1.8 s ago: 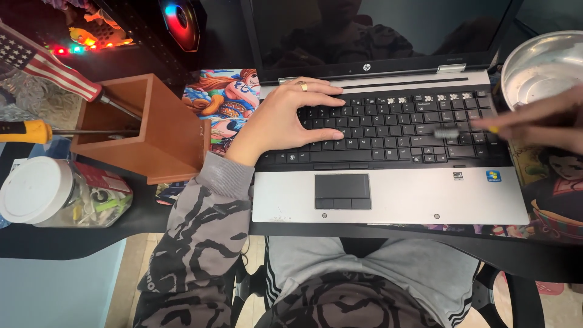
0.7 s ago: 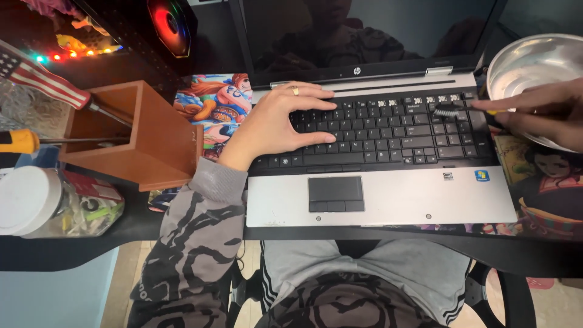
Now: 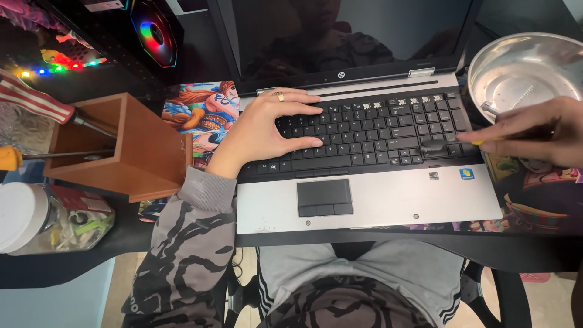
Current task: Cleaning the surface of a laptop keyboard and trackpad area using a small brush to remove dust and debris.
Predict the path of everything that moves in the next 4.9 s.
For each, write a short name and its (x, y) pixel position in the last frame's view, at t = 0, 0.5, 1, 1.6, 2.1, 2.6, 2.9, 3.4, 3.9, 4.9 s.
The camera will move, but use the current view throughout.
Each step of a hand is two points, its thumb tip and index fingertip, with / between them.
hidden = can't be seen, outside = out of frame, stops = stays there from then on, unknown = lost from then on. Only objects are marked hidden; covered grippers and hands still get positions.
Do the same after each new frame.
small black brush with yellow handle: (468, 142) (474, 143) (485, 143) (497, 140) (500, 128) (494, 113) (487, 109) (480, 100) (458, 103) (466, 102)
right hand: (487, 147)/(457, 130) (497, 155)/(464, 138) (520, 143)/(483, 124) (532, 154)/(497, 138) (535, 146)/(502, 129) (508, 120)/(484, 100) (502, 122)/(481, 102) (496, 110)/(478, 92) (474, 111)/(454, 94) (480, 110)/(458, 94)

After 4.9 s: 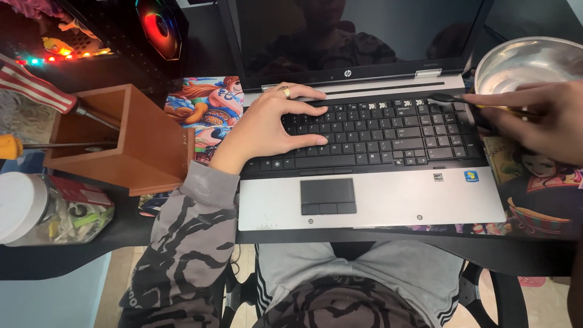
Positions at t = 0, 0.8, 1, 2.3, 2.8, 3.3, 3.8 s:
small black brush with yellow handle: (474, 103) (468, 101) (462, 104) hidden hidden (498, 116) (491, 113)

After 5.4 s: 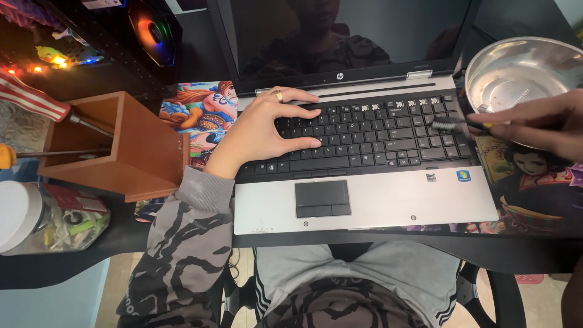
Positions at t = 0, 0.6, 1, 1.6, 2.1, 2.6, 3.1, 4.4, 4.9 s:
small black brush with yellow handle: (477, 124) (473, 128) (469, 115) (463, 115) (454, 115) (459, 130) (462, 134) (452, 201) (458, 199)
right hand: (497, 134)/(472, 118) (490, 135)/(468, 122) (485, 127)/(463, 112) (478, 126)/(457, 111) (471, 122)/(451, 107) (476, 136)/(450, 122) (479, 144)/(451, 130) (460, 221)/(450, 180) (458, 226)/(451, 186)

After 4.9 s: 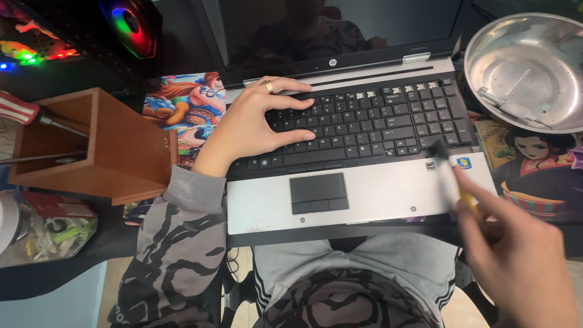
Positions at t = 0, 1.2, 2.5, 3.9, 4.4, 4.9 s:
small black brush with yellow handle: (460, 187) (491, 164) (495, 174) (474, 181) (471, 175) (475, 166)
right hand: (460, 214)/(452, 174) (499, 183)/(495, 147) (502, 192)/(502, 155) (474, 208)/(471, 168) (474, 203)/(469, 166) (476, 195)/(471, 158)

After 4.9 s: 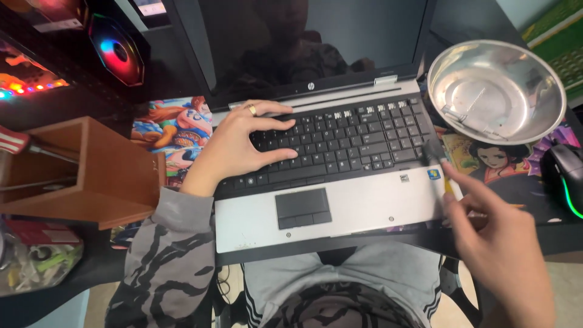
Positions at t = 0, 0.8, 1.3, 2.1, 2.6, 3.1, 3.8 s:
small black brush with yellow handle: (445, 178) (452, 176) (444, 177) (426, 172) (424, 159) (424, 139) (415, 134)
right hand: (447, 204)/(441, 170) (456, 199)/(448, 167) (451, 200)/(442, 168) (436, 193)/(426, 159) (433, 177)/(421, 146) (426, 159)/(418, 130) (420, 150)/(411, 124)

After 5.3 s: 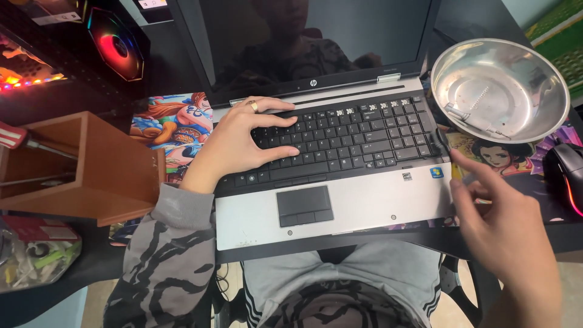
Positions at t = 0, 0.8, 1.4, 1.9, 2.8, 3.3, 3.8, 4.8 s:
small black brush with yellow handle: (453, 164) (442, 177) (445, 182) (432, 197) (419, 196) (408, 192) (371, 198) (384, 235)
right hand: (452, 193)/(446, 158) (443, 207)/(436, 172) (444, 209)/(440, 175) (444, 219)/(437, 186) (430, 221)/(422, 185) (413, 221)/(403, 184) (381, 228)/(367, 193) (400, 260)/(376, 226)

